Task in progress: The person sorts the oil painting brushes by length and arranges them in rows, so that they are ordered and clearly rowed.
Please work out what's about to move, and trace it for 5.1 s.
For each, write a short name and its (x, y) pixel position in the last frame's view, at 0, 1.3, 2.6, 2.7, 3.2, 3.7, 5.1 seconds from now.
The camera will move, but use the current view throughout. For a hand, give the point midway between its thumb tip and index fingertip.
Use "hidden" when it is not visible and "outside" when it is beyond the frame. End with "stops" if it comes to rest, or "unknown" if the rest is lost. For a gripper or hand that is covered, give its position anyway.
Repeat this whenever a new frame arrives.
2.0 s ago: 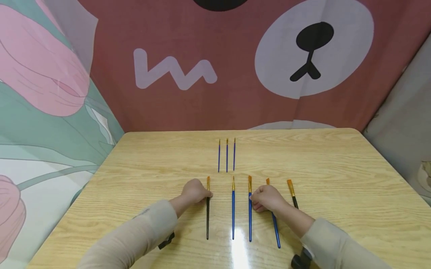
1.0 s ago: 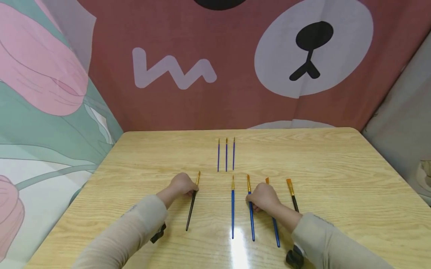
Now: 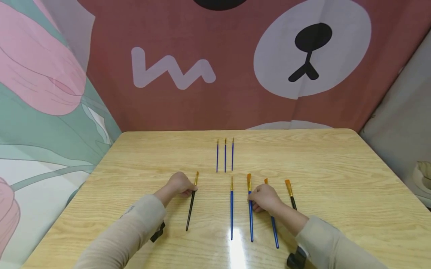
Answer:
blue flat paintbrush: (251, 208) (216, 199) (203, 198) stops
right hand: (251, 200) (217, 191) (203, 191) stops

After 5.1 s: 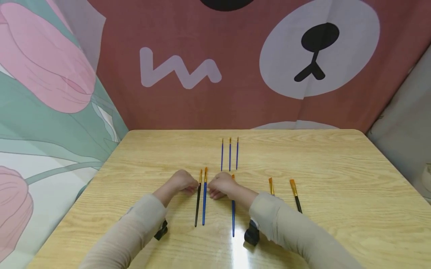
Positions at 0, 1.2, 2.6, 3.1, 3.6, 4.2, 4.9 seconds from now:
narrow blue paintbrush: (233, 205) (233, 205) (234, 205) (233, 205) (232, 204) (219, 196) (216, 195)
left hand: (199, 187) (228, 199) (236, 206) (234, 206) (233, 205) (219, 194) (216, 194)
right hand: (210, 188) (246, 190) (279, 206) stops

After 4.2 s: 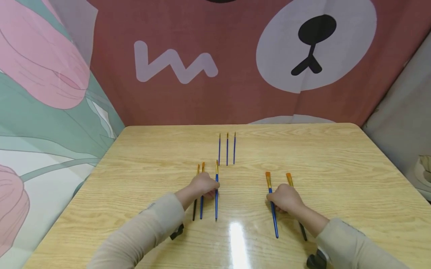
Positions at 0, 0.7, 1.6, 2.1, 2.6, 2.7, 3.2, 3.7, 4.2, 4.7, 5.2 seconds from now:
wide blue paintbrush: (273, 205) (272, 204) (272, 204) (272, 204) (272, 202) (271, 201) (253, 196) (236, 192) (228, 189) stops
right hand: (275, 202) (276, 201) (275, 202) (275, 201) (275, 199) (273, 198) (254, 193) (238, 189) (230, 186) stops

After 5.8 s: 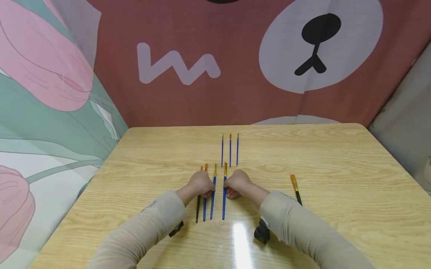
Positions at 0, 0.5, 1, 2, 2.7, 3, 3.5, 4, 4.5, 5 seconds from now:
right hand: (228, 188) (227, 188) (227, 189) (253, 185) (281, 185) (289, 188) (302, 195) (303, 201) stops

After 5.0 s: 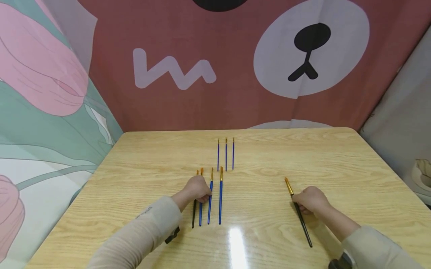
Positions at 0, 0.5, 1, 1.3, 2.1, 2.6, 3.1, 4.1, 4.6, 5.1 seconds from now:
wide black paintbrush: (298, 212) (296, 208) (280, 203) (264, 199) (240, 195) (235, 195) (232, 195) (230, 195) (231, 195) hidden
right hand: (299, 204) (297, 199) (279, 193) (264, 189) (241, 186) (236, 185) (234, 187) stops

